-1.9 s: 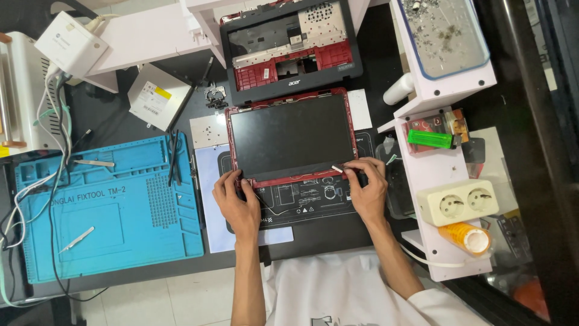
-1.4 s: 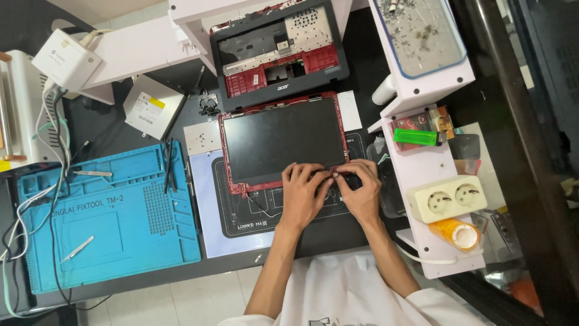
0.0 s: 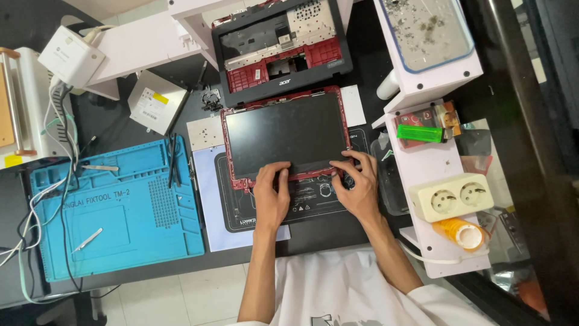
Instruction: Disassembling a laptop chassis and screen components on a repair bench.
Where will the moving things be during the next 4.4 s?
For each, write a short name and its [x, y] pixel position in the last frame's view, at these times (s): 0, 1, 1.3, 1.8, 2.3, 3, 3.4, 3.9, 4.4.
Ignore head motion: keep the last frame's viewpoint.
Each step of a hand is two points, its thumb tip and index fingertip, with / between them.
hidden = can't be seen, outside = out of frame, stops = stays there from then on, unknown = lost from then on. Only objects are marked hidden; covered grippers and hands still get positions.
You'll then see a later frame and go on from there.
slim black screwdriver: [194, 175] [194, 175] [194, 175] [194, 175] [194, 175] [194, 175] [188, 189] [190, 188] [276, 169]
left hand: [285, 171]/[288, 166] [278, 181]/[273, 171] [251, 183]/[238, 170] [249, 170]/[234, 154] [236, 165]/[229, 155] [180, 181]/[172, 180] [205, 205]/[195, 200] [206, 205]/[196, 203] [250, 180]/[250, 173]
right hand: [337, 175]/[333, 162] [336, 165]/[340, 146] [337, 168]/[349, 143] [341, 171]/[364, 137] [342, 171]/[364, 134] [346, 170]/[353, 145] [346, 171]/[350, 147] [345, 171]/[349, 148] [340, 164]/[355, 146]

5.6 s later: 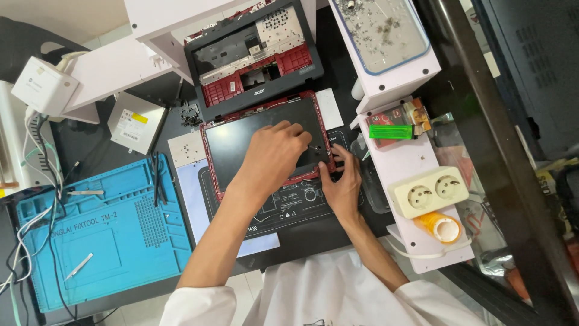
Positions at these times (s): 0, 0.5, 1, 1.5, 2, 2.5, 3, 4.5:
slim black screwdriver: [308, 148] hidden hidden hidden hidden [330, 155] [287, 166] [178, 197]
left hand: [296, 149]/[299, 145] [331, 142]/[331, 142] [330, 137]/[331, 129] [327, 138]/[328, 134] [318, 142]/[321, 132] [321, 146]/[317, 138] [270, 160]/[262, 162] [215, 205]/[207, 201]
right hand: [322, 164]/[336, 144] [321, 167]/[334, 151] [321, 169]/[336, 149] [324, 164]/[332, 149] [322, 163]/[333, 147] [323, 164]/[331, 148] [321, 170]/[320, 164] [315, 170]/[313, 149]

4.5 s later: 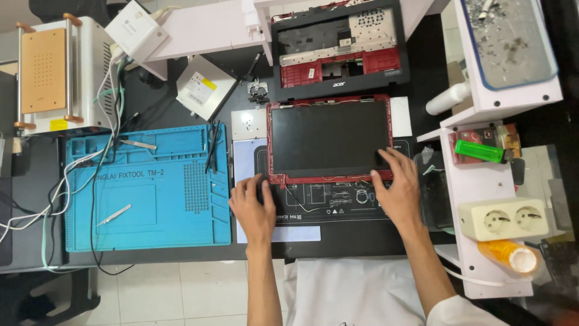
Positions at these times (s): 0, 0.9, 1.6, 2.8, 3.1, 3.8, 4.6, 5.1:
black LCD panel: [329, 139] [336, 135] [329, 139] [337, 75] [333, 52] [335, 39] [333, 45] [333, 45]
left hand: [264, 183]/[257, 177] [285, 160]/[270, 146] [272, 154]/[273, 148] [268, 96]/[264, 85] [272, 76]/[267, 69] [275, 71]/[271, 61] [316, 177]/[313, 171] [322, 180]/[320, 177]
right hand: [372, 173]/[377, 152] [385, 168]/[402, 146] [383, 171]/[401, 148] [390, 100]/[399, 84] [382, 69]/[391, 55] [376, 78]/[397, 56] [344, 181]/[344, 170] [341, 182]/[343, 173]

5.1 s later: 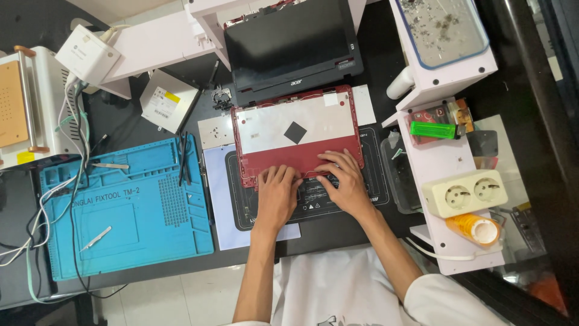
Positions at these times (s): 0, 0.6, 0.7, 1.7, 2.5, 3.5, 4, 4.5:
display cable with silver-wrapped section: [309, 175] [311, 175] [313, 175] [332, 173] [337, 165] [340, 164] [339, 147] [318, 124]
left hand: [299, 180]/[296, 177] [305, 175]/[302, 172] [311, 177]/[309, 174] [325, 170]/[324, 167] [337, 165]/[336, 163] [339, 155]/[339, 157] [337, 139]/[340, 142] [316, 119]/[321, 125]
right hand: [319, 179]/[319, 170] [319, 179]/[321, 169] [318, 179]/[321, 167] [350, 179]/[344, 176] [358, 173]/[349, 163] [356, 167]/[359, 149] [355, 167]/[361, 147] [354, 165]/[362, 145]

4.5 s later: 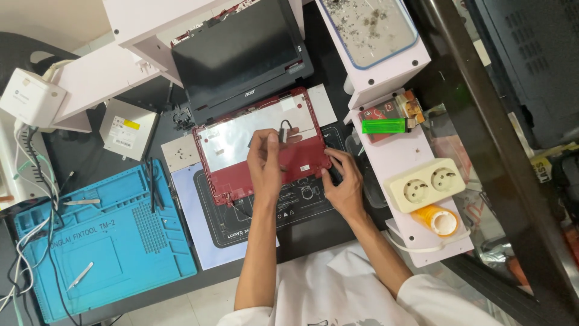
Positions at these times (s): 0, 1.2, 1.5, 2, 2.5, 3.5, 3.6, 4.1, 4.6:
red laptop lid cover: [261, 147] [263, 151] [262, 151] [262, 153] [262, 153] [262, 159] [263, 159] [263, 156] [265, 153]
display cable with silver-wrapped section: [282, 134] [296, 150] [283, 149] [242, 162] [250, 177] [321, 246] [320, 240] [312, 230] [312, 230]
thin black antenna wire: [242, 214] [242, 214] [242, 214] [242, 214] [242, 214] [242, 214] [242, 214] [247, 222] [231, 202]
left hand: [273, 134]/[280, 137] [300, 146]/[298, 148] [294, 134]/[294, 137] [229, 149]/[234, 148] [242, 164]/[246, 171] [317, 248]/[314, 214] [318, 252]/[325, 219] [228, 204]/[218, 204] [226, 199]/[224, 200]
right hand: [324, 170]/[327, 150] [318, 150]/[325, 130] [317, 151]/[316, 134] [316, 150]/[315, 134] [316, 151]/[313, 135] [294, 142]/[284, 139] [291, 140]/[284, 136] [276, 154]/[273, 144] [245, 201]/[234, 190]

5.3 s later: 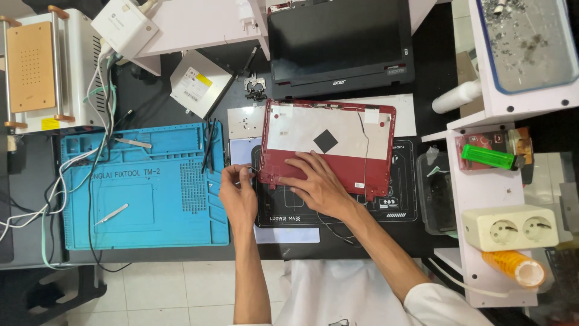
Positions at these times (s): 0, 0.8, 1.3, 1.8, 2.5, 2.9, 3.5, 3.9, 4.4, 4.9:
thin black antenna wire: [252, 170] [257, 153] [271, 139] [275, 143] [274, 133] [265, 122] [288, 150] [284, 122] [283, 111] [281, 110]
left hand: [244, 169]/[245, 169] [252, 153]/[253, 153] [268, 144]/[266, 144] [286, 146]/[286, 147] [279, 135]/[281, 136] [261, 121]/[266, 124] [293, 158]/[288, 161] [284, 116]/[283, 105] [280, 111]/[277, 109] [279, 102]/[274, 105]

